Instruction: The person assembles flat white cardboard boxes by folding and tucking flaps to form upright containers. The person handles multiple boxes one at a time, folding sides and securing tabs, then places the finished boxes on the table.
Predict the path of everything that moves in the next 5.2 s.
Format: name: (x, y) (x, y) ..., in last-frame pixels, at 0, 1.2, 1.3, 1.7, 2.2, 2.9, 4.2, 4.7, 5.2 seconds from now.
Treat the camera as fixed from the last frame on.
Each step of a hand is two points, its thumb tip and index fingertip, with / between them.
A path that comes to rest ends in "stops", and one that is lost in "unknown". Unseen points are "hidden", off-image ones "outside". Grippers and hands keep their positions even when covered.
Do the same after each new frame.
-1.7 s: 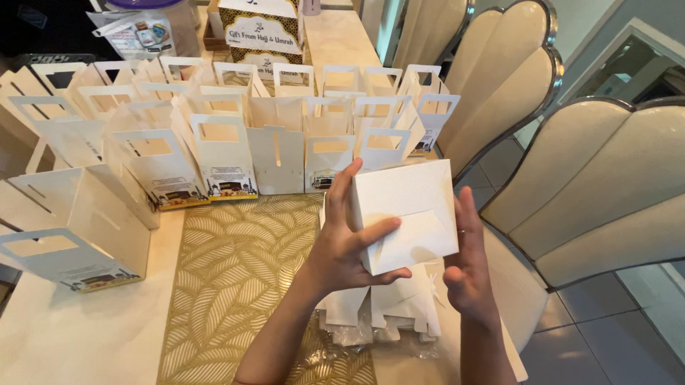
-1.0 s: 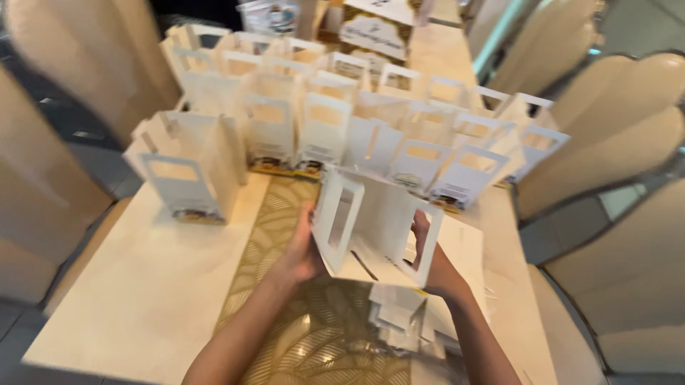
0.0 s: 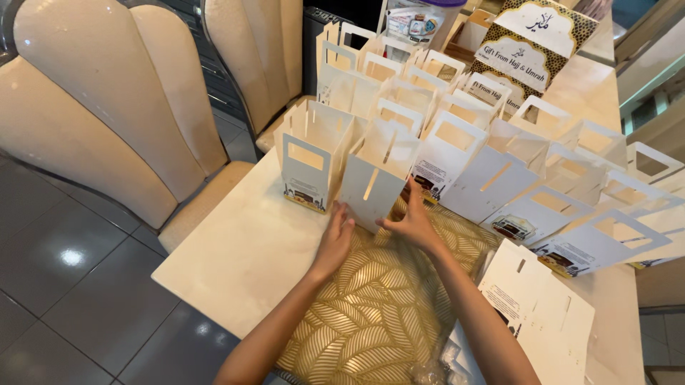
assembled white cardboard gift box: (377, 176) (400, 141) stops
foldable white cardboard gift box: (532, 312) (547, 287) (560, 288) (605, 251) (670, 252) (680, 271) (679, 272) outside outside
left hand: (351, 220)/(343, 201) (494, 258)/(492, 234) (505, 261)/(508, 237) (528, 227)/(528, 217) (555, 249)/(554, 221) (592, 262)/(593, 253) (555, 281)/(574, 260) (565, 281)/(591, 269) (596, 332)/(633, 271)
right hand: (376, 223)/(406, 171) (532, 274)/(547, 266) (532, 279)/(543, 268) (626, 299)/(614, 281) (671, 303)/(668, 283) (672, 289)/(648, 293) (629, 282)/(669, 259) (630, 284)/(665, 277) (623, 297)/(656, 284)

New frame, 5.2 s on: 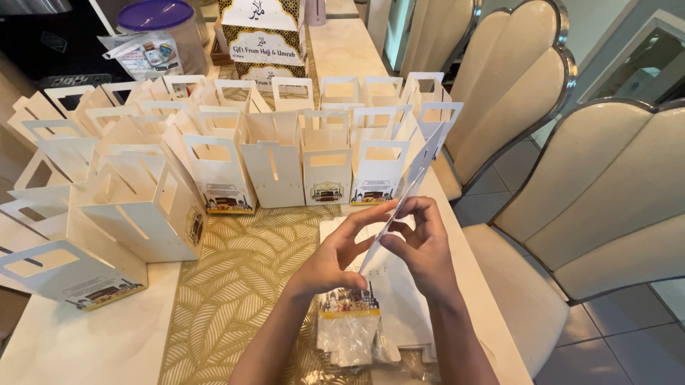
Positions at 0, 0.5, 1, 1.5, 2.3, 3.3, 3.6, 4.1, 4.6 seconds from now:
foldable white cardboard gift box: (398, 209) (395, 214) (375, 214) (359, 230) (356, 211) (321, 245) (371, 194) (369, 184) (367, 193)
left hand: (363, 290)/(384, 210) (350, 278)/(372, 203) (337, 228)/(352, 221) (297, 231)/(306, 211) (318, 213)/(324, 191) (328, 236)/(359, 232) (300, 208)/(338, 207) (301, 205)/(303, 185) (336, 217)/(286, 167)
right hand: (384, 238)/(403, 210) (389, 237)/(410, 215) (378, 241)/(379, 230) (372, 274)/(377, 261) (486, 266)/(457, 268) (345, 265)/(384, 180) (425, 193)/(411, 197) (444, 196)/(453, 158) (425, 216)/(433, 170)

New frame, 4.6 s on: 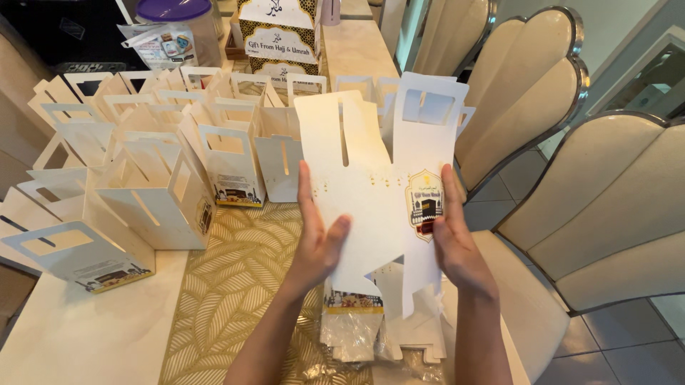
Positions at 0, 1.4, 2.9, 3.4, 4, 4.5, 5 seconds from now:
foldable white cardboard gift box: (380, 192) (359, 220) (406, 222) (379, 244) (413, 218) (405, 214) (405, 234)
left hand: (349, 215)/(301, 162) (286, 184)/(320, 174) (363, 279)/(349, 189) (345, 251)/(363, 212) (403, 283)/(363, 186) (385, 270)/(339, 178) (377, 291)/(372, 198)
right hand: (436, 219)/(445, 174) (480, 272)/(431, 202) (548, 258)/(489, 225) (413, 270)/(409, 261) (408, 256)/(412, 254) (437, 250)/(441, 242) (390, 300)/(385, 254)

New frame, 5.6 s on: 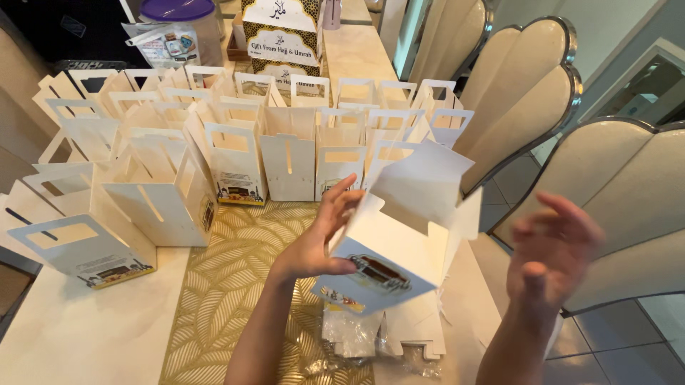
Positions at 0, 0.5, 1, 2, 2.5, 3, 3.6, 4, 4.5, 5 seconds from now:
foldable white cardboard gift box: (396, 235) (399, 242) (403, 230) (402, 222) (407, 221) (402, 224) (400, 225) (398, 226) (414, 229) (394, 229)
left hand: (352, 273)/(350, 178) (358, 219)/(345, 174) (386, 270)/(377, 202) (390, 272)/(384, 211) (389, 276)/(380, 214) (383, 280)/(383, 218) (385, 292)/(405, 236) (388, 287)/(405, 240) (376, 293)/(381, 226) (353, 210)/(344, 176)
right hand: (524, 271)/(552, 212) (455, 228)/(461, 226) (464, 217)/(464, 220) (396, 250)/(400, 250) (416, 257)/(426, 251) (418, 256)/(423, 236) (437, 246)/(441, 226) (429, 242)/(446, 230) (554, 228)/(538, 221) (435, 221)/(436, 181)

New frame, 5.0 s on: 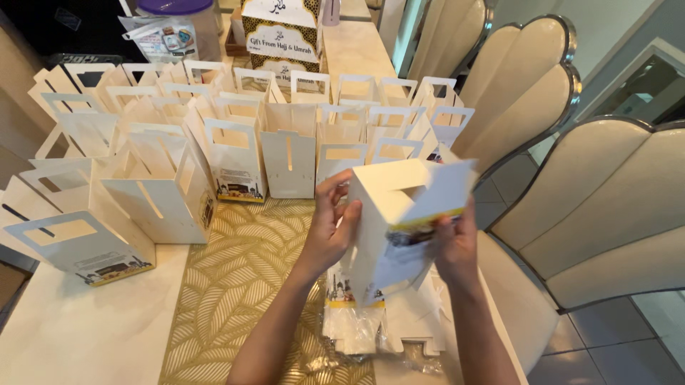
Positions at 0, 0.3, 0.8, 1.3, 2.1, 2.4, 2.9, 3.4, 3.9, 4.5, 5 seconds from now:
foldable white cardboard gift box: (398, 225) (385, 238) (377, 262) (377, 267) (375, 259) (398, 262) (403, 258) (402, 258) (400, 258) (405, 251) (400, 229)
left hand: (359, 205)/(349, 172) (361, 224)/(365, 177) (340, 218)/(368, 191) (324, 238)/(366, 209) (314, 261)/(352, 210) (371, 311)/(386, 243) (381, 312)/(391, 249) (381, 312)/(383, 244) (382, 311)/(382, 244) (383, 310)/(370, 234) (397, 285)/(375, 224)
right hand: (440, 217)/(441, 178) (433, 227)/(433, 189) (412, 252)/(416, 255) (425, 254)/(432, 258) (441, 249)/(441, 244) (430, 271)/(430, 246) (433, 253)/(428, 239) (432, 248)/(431, 238) (418, 253)/(418, 243) (434, 243)/(441, 230) (427, 239)/(451, 229)

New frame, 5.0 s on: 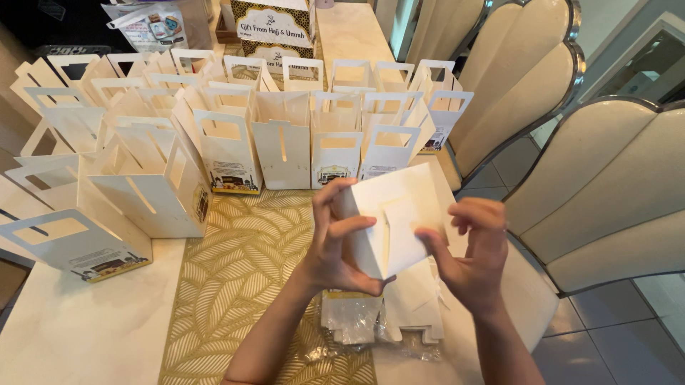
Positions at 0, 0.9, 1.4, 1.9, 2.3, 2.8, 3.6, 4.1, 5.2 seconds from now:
foldable white cardboard gift box: (396, 222) (399, 235) (402, 235) (402, 235) (409, 236) (403, 237) (404, 237) (406, 240) (413, 228)
left hand: (394, 279)/(369, 218) (400, 266)/(378, 198) (394, 258)/(376, 204) (390, 256)/(381, 213) (392, 290)/(403, 223) (384, 294)/(406, 228) (384, 293)/(404, 225) (395, 294)/(410, 232) (395, 279)/(397, 216)
right hand: (424, 232)/(449, 221) (402, 254)/(402, 248) (424, 241)/(434, 244) (442, 233)/(456, 239) (431, 225)/(431, 211) (417, 224)/(421, 216) (423, 221)/(428, 215) (423, 224)/(431, 218) (456, 227)/(453, 219)

